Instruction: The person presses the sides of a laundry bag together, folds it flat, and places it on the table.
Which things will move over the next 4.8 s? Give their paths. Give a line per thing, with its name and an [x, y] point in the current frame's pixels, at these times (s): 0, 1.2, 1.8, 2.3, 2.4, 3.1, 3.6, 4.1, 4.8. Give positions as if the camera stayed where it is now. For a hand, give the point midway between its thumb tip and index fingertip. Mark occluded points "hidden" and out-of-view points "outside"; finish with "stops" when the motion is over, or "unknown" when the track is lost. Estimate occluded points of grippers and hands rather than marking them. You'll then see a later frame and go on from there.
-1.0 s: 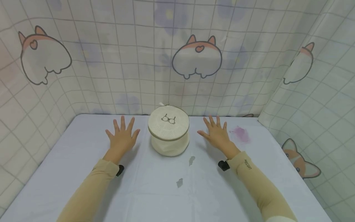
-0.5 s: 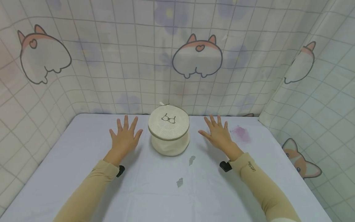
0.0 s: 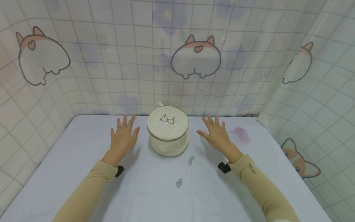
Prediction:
left hand: [138, 121] [135, 116] [136, 115] [140, 115] [141, 115] [145, 117] [146, 117] [148, 118] [150, 118]

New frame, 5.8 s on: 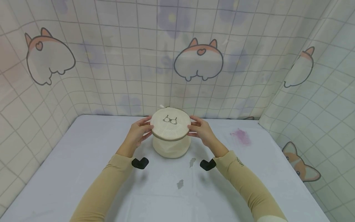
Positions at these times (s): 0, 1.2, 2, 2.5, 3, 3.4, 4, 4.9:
left hand: [153, 121] [153, 123] [153, 124] [153, 126] [153, 127] [153, 127] stops
right hand: [188, 121] [187, 123] [186, 124] [186, 125] [186, 125] [186, 126] stops

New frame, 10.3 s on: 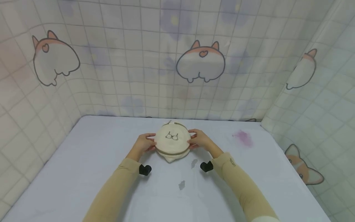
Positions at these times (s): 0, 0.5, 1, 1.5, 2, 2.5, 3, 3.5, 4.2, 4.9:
left hand: [157, 138] [157, 137] [157, 136] [159, 134] [167, 135] [170, 136] [169, 136] [169, 137] [169, 139] unknown
right hand: [187, 135] [189, 135] [190, 130] [187, 132] [179, 134] [177, 136] [178, 138] stops

